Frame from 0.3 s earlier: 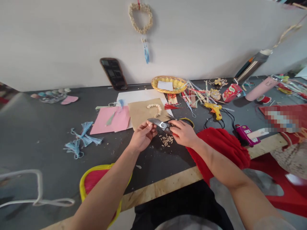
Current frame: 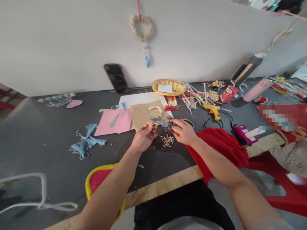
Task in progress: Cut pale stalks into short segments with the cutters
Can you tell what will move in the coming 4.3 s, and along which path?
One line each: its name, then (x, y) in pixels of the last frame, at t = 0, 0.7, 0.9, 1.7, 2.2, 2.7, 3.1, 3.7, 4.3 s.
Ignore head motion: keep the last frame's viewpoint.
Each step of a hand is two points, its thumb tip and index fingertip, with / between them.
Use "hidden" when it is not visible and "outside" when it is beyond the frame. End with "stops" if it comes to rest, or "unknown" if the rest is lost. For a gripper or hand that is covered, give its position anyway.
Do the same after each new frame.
metal cutters: (165, 125) (170, 118) (171, 118) (187, 116) stops
pale wreath ornament with red cord: (201, 97) (201, 97) (201, 97) (201, 97) (201, 97) (201, 97) (202, 96) (208, 87) (216, 76)
right hand: (175, 131)/(171, 130) (179, 126)/(175, 126) (180, 124)/(176, 124) (185, 121)/(189, 122) (189, 114)/(192, 116) (208, 97)/(210, 93) (206, 95)/(209, 94) unknown

